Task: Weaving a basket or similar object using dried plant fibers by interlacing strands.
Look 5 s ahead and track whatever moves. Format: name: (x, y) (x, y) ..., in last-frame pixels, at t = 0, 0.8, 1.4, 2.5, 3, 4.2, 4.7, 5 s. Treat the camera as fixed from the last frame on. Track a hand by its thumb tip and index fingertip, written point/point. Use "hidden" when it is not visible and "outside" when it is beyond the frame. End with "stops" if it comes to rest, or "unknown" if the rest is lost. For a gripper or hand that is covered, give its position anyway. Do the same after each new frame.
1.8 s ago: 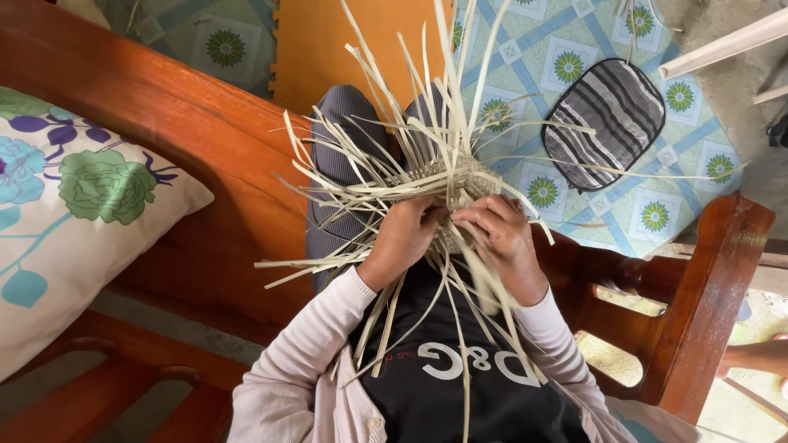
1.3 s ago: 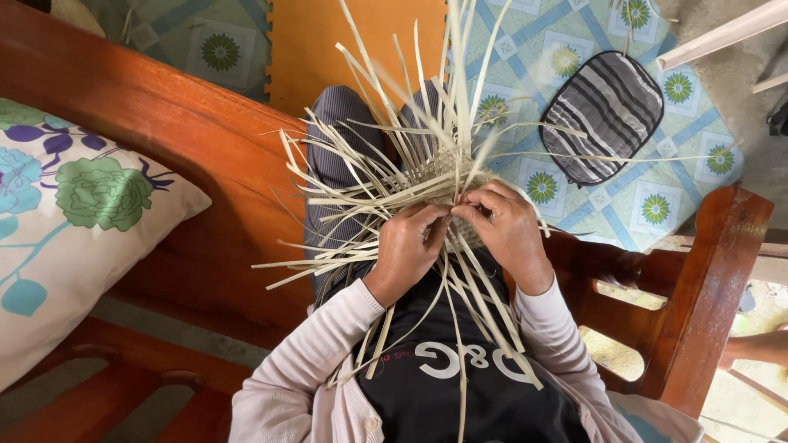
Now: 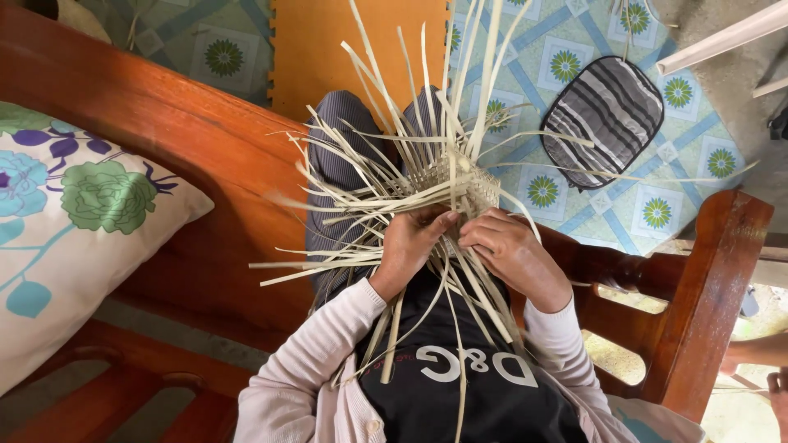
left hand: (456, 211)/(454, 210) (456, 207)/(455, 212) (419, 214)/(431, 230) (446, 208)/(457, 204) (445, 200)/(449, 199) (455, 210)/(453, 191) (452, 202)/(453, 189) (446, 199)/(451, 191)
right hand: (465, 248)/(459, 247) (468, 223)/(470, 204) (457, 218)/(453, 199) (465, 201)/(464, 197) (469, 201)/(459, 199) (458, 196)/(448, 191) (463, 190)/(461, 190) (461, 183)/(456, 181)

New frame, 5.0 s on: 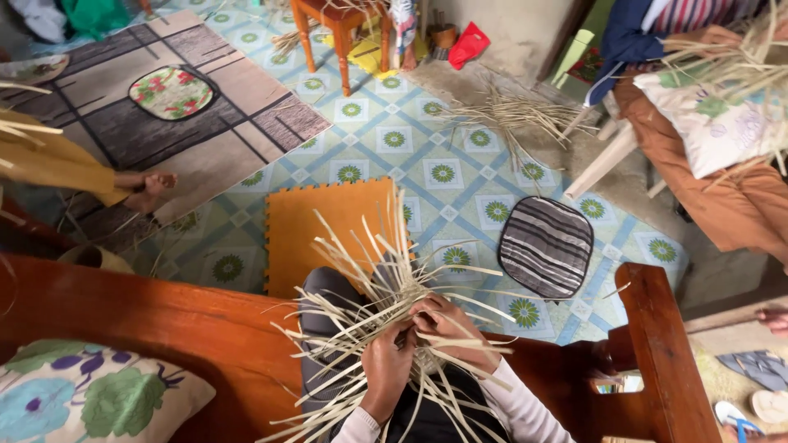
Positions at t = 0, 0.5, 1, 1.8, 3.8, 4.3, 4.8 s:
left hand: (412, 330)/(414, 324) (414, 329)/(414, 326) (409, 328)/(414, 334) (400, 331)/(409, 327) (392, 318)/(403, 336) (402, 301)/(398, 322) (409, 307)/(419, 322)
right hand: (419, 315)/(415, 314) (414, 322)/(415, 318) (407, 349)/(412, 350) (413, 318)/(416, 316) outside (420, 344)/(418, 297) (405, 348)/(406, 309)

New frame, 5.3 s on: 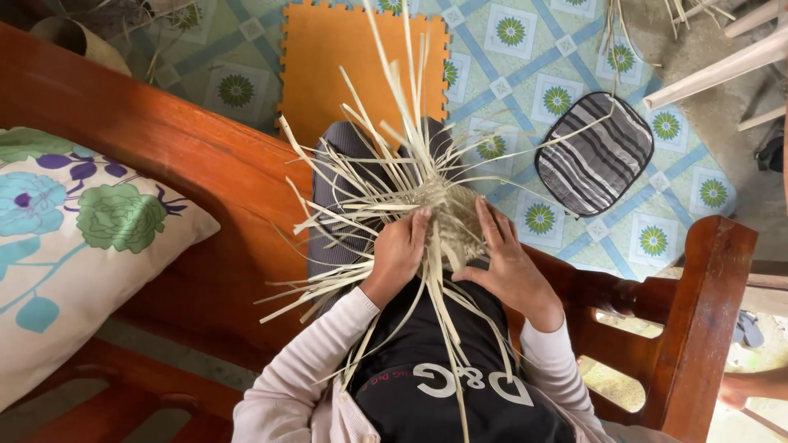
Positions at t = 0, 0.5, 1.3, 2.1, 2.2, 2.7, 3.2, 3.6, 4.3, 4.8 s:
left hand: (426, 207)/(424, 249) (433, 186)/(439, 213) (450, 196)/(446, 219) (430, 188)/(425, 202) (431, 215)/(411, 229) (494, 208)/(485, 163) (448, 190)/(458, 175) (435, 185)/(431, 173) (435, 197)/(431, 216) (450, 199)/(445, 229)
right hand: (453, 269)/(476, 197) (454, 273)/(471, 235) (513, 211)/(463, 208) (452, 280)/(457, 210) (451, 278)/(462, 206) (444, 276)/(453, 216) (446, 275)/(450, 211) (445, 274)/(448, 211) (496, 248)/(496, 193) (467, 253)/(423, 249)

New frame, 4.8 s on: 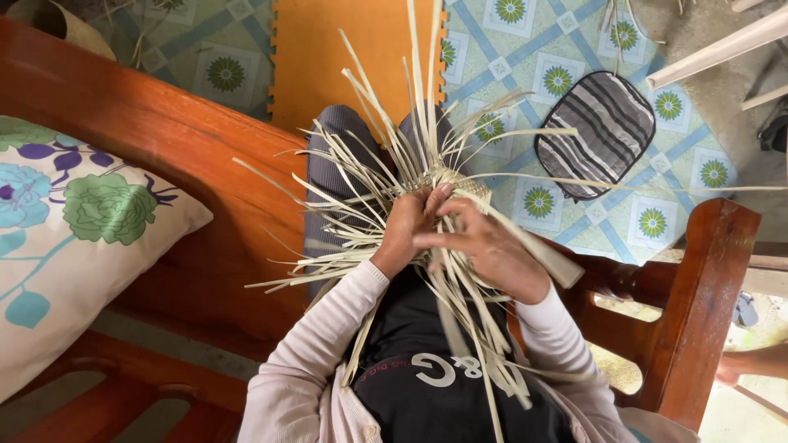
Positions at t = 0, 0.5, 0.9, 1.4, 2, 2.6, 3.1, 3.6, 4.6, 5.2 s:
left hand: (449, 185)/(443, 216) (436, 182)/(435, 209) (430, 182)/(433, 207) (452, 203)/(438, 216) (443, 193)/(437, 201) (434, 205)/(429, 212) (435, 206)/(417, 221) (432, 196)/(430, 233) (427, 201)/(420, 244) (437, 202)/(421, 244)
right hand: (467, 241)/(421, 239) (471, 178)/(478, 184) (537, 213)/(536, 213) (676, 244)/(730, 237) (454, 262)/(468, 249) (449, 231)/(446, 193) (443, 257)/(449, 220) (473, 222)/(458, 188) (417, 144)/(427, 142) (441, 210)/(461, 182)

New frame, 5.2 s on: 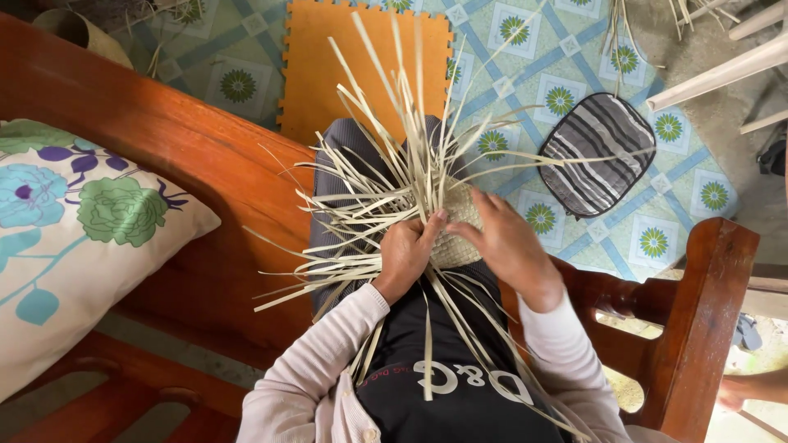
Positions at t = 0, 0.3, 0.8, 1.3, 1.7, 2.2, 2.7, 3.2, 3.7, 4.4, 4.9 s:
partly woven straw basket with loose strands: (446, 224) (453, 228) (444, 221) (443, 223) (443, 224) (446, 217) (443, 213) (442, 215) (448, 210) (435, 202) (434, 196)
left hand: (441, 213)/(425, 254) (441, 212)/(422, 252) (408, 219)/(421, 223) (428, 223)/(435, 221) (433, 226)/(440, 225) (421, 218)/(429, 222) (422, 213)/(431, 223) (414, 208)/(430, 218) (424, 196)/(434, 210) (400, 175)/(413, 181) (434, 215)/(410, 184)
right hand: (446, 221)/(465, 195) (395, 165)/(425, 145) (466, 218)/(471, 180) (461, 225)/(466, 193) (447, 208)/(449, 203) (474, 171)/(474, 165) (431, 260)/(472, 181) (461, 259)/(487, 185) (523, 228)/(505, 172) (495, 207)/(480, 185) (471, 219)/(472, 163)

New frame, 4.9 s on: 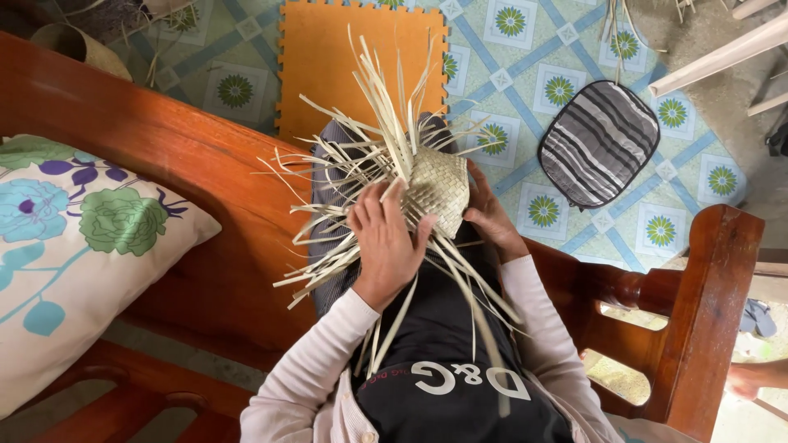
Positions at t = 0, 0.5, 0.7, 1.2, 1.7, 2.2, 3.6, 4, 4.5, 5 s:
partly woven straw basket with loose strands: (430, 193) (384, 184) (363, 187) (344, 188) (352, 195) (359, 211) (366, 226) stops
left hand: (429, 212)/(404, 182) (373, 212)/(340, 172) (367, 212)/(320, 167) (347, 202)/(306, 172) (345, 201)/(314, 175) (345, 212)/(326, 190) (352, 215)/(344, 203) (351, 220)/(343, 211) stops
right hand: (468, 215)/(468, 159) (402, 201)/(421, 140) (382, 214)/(398, 147) (342, 207)/(363, 141) (345, 202)/(340, 153) (351, 203)/(347, 177) (354, 216)/(351, 203) (363, 218)/(353, 192) (379, 202)/(380, 184) (377, 206)/(372, 191)

